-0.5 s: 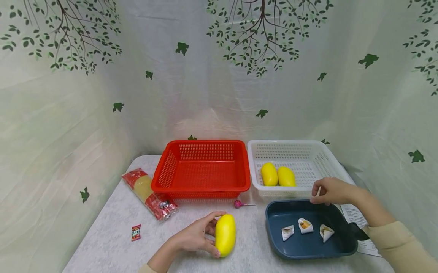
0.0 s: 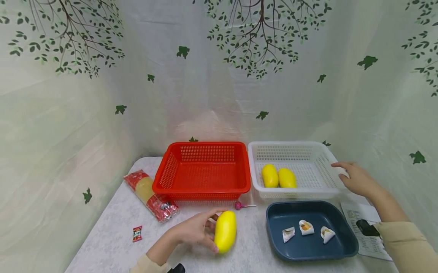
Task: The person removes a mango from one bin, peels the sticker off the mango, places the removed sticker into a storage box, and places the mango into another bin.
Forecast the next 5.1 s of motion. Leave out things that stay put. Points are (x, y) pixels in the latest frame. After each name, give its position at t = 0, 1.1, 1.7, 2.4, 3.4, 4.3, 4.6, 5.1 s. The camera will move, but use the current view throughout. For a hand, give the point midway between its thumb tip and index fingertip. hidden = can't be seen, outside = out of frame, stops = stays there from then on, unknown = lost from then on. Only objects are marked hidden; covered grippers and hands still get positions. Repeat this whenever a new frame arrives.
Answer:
yellow mango: (226, 231) (223, 207) (225, 190) (243, 167) (274, 157) (294, 163) (298, 167) (301, 175)
left hand: (218, 228) (216, 204) (218, 188) (237, 165) (269, 155) (289, 163) (293, 166) (295, 175)

